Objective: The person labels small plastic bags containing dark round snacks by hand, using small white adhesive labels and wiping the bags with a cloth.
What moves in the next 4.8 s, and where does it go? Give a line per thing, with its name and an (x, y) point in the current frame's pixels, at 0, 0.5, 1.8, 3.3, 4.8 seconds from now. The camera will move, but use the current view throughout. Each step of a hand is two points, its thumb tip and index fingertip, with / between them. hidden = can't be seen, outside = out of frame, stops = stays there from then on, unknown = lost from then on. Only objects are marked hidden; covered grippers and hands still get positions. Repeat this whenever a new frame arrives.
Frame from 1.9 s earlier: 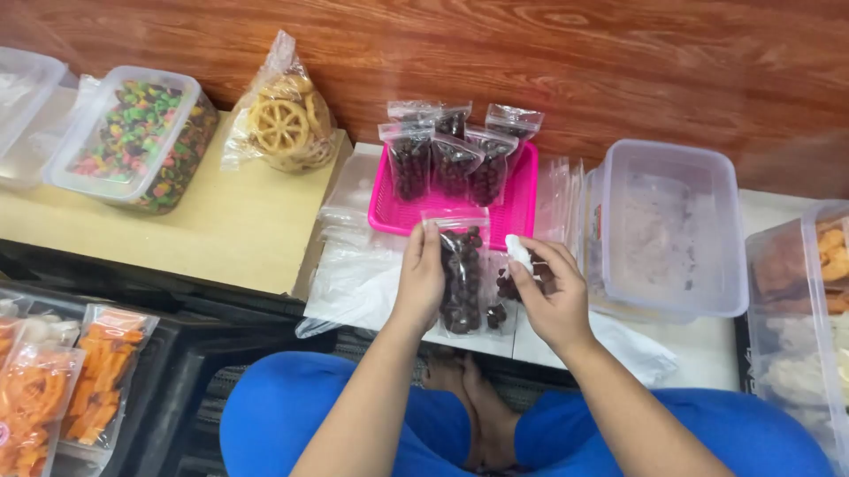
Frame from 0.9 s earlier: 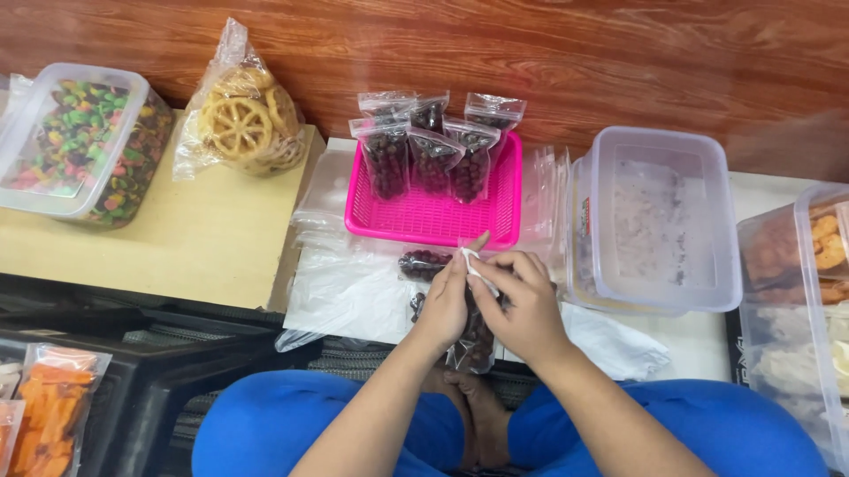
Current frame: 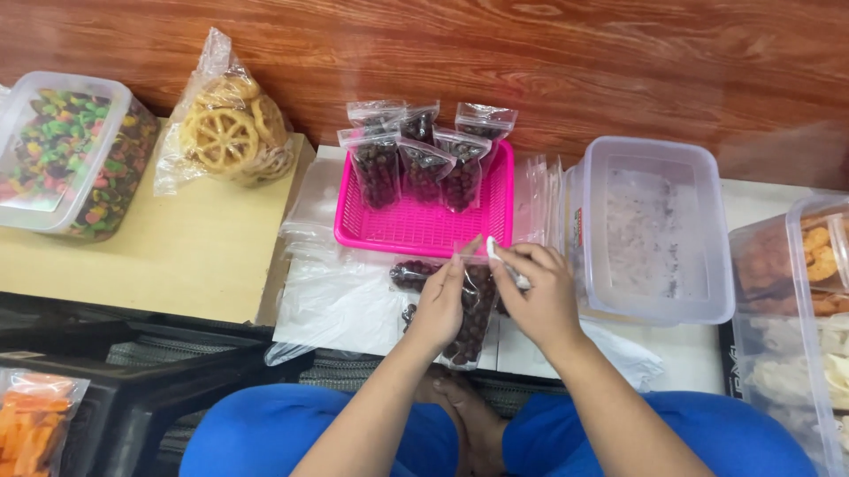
small white wiping cloth: (496, 253) (475, 264) (447, 291) (438, 297) (482, 267)
zip bag of dark round snacks: (472, 307) (466, 316) (420, 266) (420, 255) (458, 294)
left hand: (457, 252)/(483, 238) (451, 252)/(476, 239) (372, 218)/(399, 200) (373, 237)/(405, 221) (426, 236)/(458, 250)
right hand: (494, 266)/(492, 250) (478, 282)/(474, 265) (451, 313)/(446, 280) (444, 317)/(432, 301) (482, 286)/(479, 259)

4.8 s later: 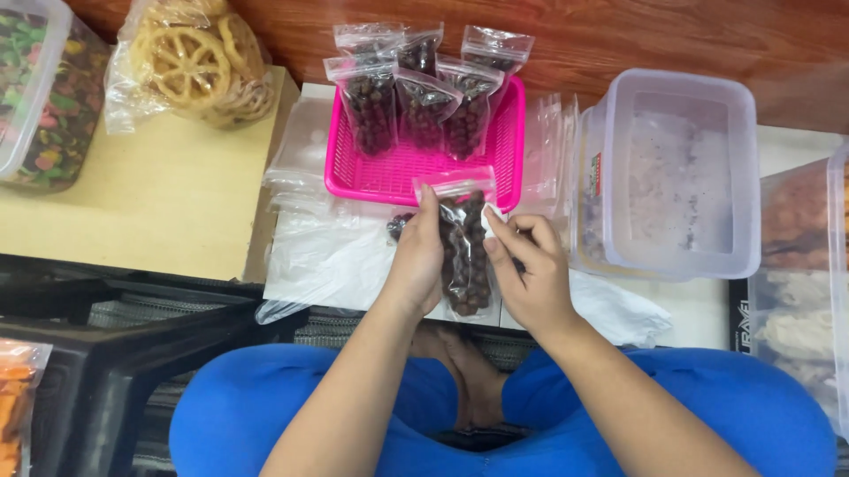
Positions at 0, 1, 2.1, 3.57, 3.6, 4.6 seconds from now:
small white wiping cloth: (491, 217) (490, 209) (523, 223) (482, 220) (477, 226) (454, 243)
zip bag of dark round snacks: (463, 248) (474, 265) (490, 270) (475, 275) (473, 278) (465, 291)
left hand: (428, 183)/(463, 199) (453, 194)/(488, 214) (457, 206)/(483, 177) (440, 189)/(487, 186) (436, 189)/(484, 187) (432, 188)/(495, 197)
right hand: (491, 239)/(487, 209) (486, 230)/(484, 202) (527, 226)/(520, 208) (485, 234)/(476, 205) (483, 238)/(473, 207) (462, 261)/(446, 229)

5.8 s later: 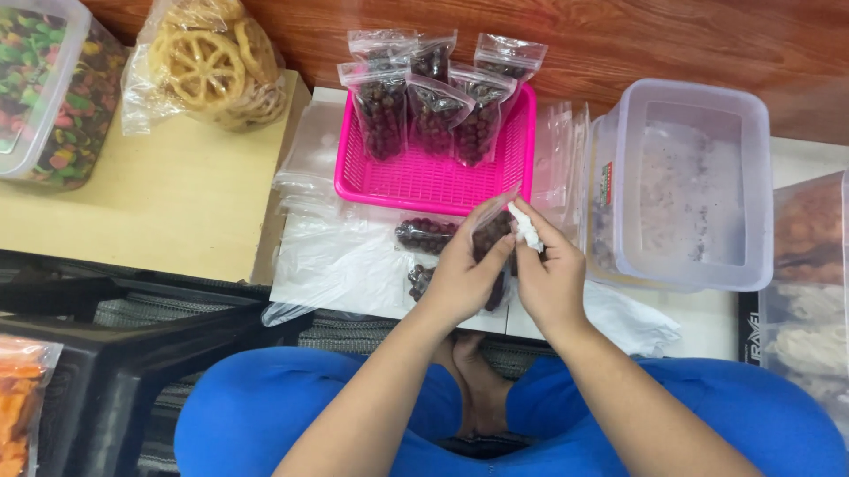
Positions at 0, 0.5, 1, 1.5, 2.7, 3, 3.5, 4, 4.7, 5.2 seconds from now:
small white wiping cloth: (525, 228) (502, 212) (496, 215) (470, 234) (467, 238) (481, 239) (491, 245) (539, 223) (472, 257) (472, 251)
zip bag of dark round snacks: (494, 246) (495, 270) (493, 272) (444, 229) (452, 246) (426, 225) (467, 243) (502, 226) (433, 256) (368, 258)
left hand: (522, 234)/(509, 192) (488, 225)/(499, 195) (481, 221)/(491, 186) (405, 205)/(413, 163) (418, 238)/(421, 208) (365, 216)/(377, 177) (439, 234)/(436, 180) (537, 272)/(536, 207) (428, 285)/(438, 217) (419, 288)/(426, 216)
right hand: (517, 234)/(518, 199) (505, 228)/(503, 190) (502, 229)/(497, 197) (471, 253)/(467, 211) (472, 256)/(464, 222) (486, 253)/(473, 222) (497, 249)/(483, 226) (519, 225)/(507, 215) (456, 259)/(460, 264) (457, 255)/(460, 250)

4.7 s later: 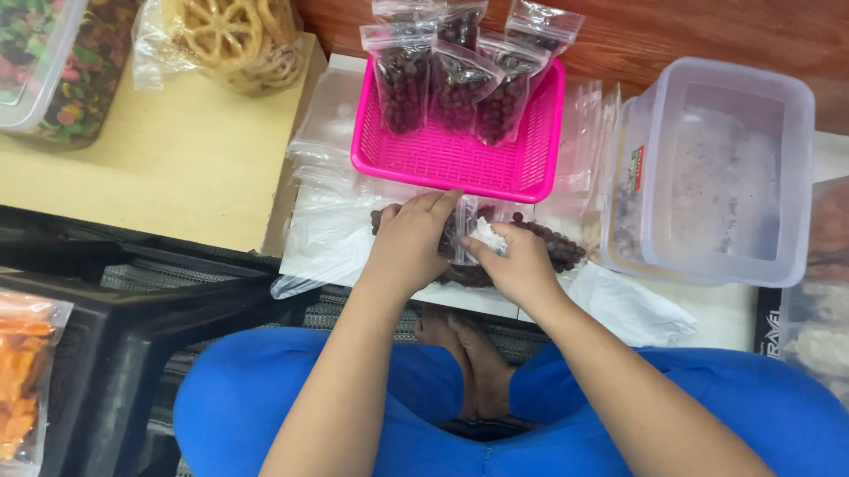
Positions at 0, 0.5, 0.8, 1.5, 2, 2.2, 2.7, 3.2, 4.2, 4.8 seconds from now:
small white wiping cloth: (488, 237) (490, 231) (493, 230) (485, 113) (481, 100) (515, 145) (565, 223) (515, 224) (527, 185) (468, 218)
zip bag of dark round snacks: (444, 236) (375, 235) (372, 239) (382, 238) stops
zip bag of dark round snacks: (460, 87) (460, 87) (460, 87) (460, 87) (448, 101) (462, 125) (526, 229) (497, 214) (509, 234) (450, 185)
left hand: (442, 264)/(456, 194) (431, 267)/(442, 193) (426, 267)/(438, 194) (457, 231)/(427, 199) (464, 217)/(429, 185) (485, 186)/(383, 122) (527, 199)/(532, 191) (490, 165)/(487, 174) (480, 179)/(528, 175) (396, 168)/(435, 160)
right hand: (472, 239)/(475, 244) (474, 234)/(476, 230) (481, 235)/(480, 230) (473, 112)/(471, 93) (477, 106)/(466, 92) (508, 149)/(488, 122) (553, 209)/(548, 191) (498, 241)/(515, 186) (533, 199)/(530, 161) (468, 254)/(451, 222)

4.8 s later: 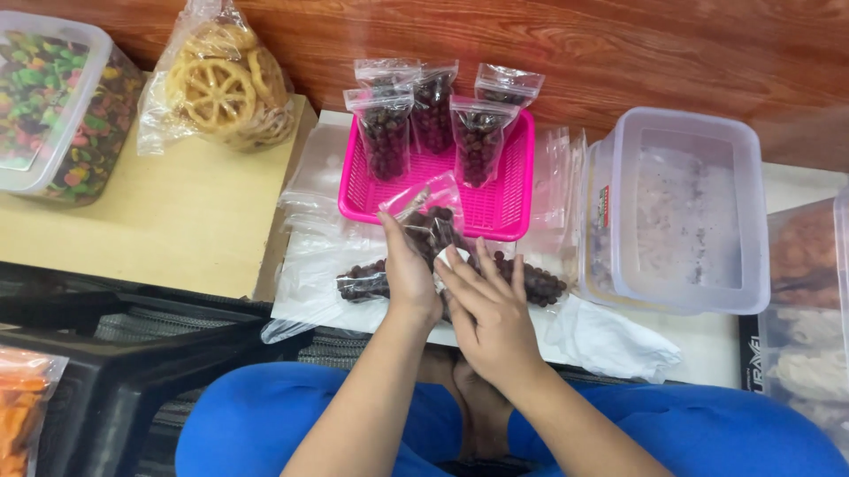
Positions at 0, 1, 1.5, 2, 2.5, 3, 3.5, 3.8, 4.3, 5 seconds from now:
small white wiping cloth: (448, 258) (452, 251) (475, 248) (469, 257) (490, 248) (445, 258) (464, 254) (476, 245) (496, 230) (483, 236)
zip bag of dark round snacks: (432, 228) (425, 224) (454, 243) (451, 242) (468, 253) (425, 228) (446, 227) (426, 216) (483, 269) (480, 272)
left hand: (380, 214)/(418, 205) (374, 215)/(415, 201) (403, 225)/(431, 221) (400, 210)/(426, 216) (415, 226)/(455, 218) (371, 200)/(406, 176) (395, 205)/(425, 183) (366, 215)/(399, 199) (461, 207)/(488, 209) (465, 210)/(489, 220)
right hand: (450, 293)/(432, 263) (464, 277)/(444, 242) (483, 258)/(473, 219) (479, 262)/(467, 227) (490, 253)/(491, 231) (448, 286)/(433, 261) (460, 282)/(441, 264) (454, 286)/(435, 270) (498, 240)/(493, 217) (488, 245)/(482, 227)

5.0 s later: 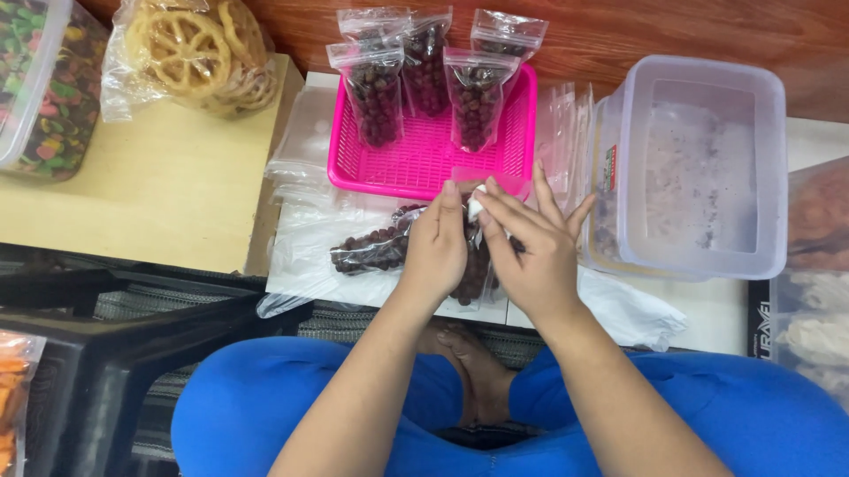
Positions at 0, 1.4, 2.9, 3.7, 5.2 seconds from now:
small white wiping cloth: (476, 204) (493, 193) (484, 198) (522, 209) (493, 123)
zip bag of dark round snacks: (474, 242) (490, 259) (467, 233) (499, 253) (491, 247)
left hand: (455, 177)/(483, 187) (488, 198)/(509, 184) (435, 185)/(461, 155) (478, 282)/(503, 243) (483, 228)/(488, 199)
right hand: (482, 214)/(475, 195) (495, 210)/(489, 185) (488, 209)/(482, 182) (528, 208)/(521, 196) (500, 116)/(532, 77)

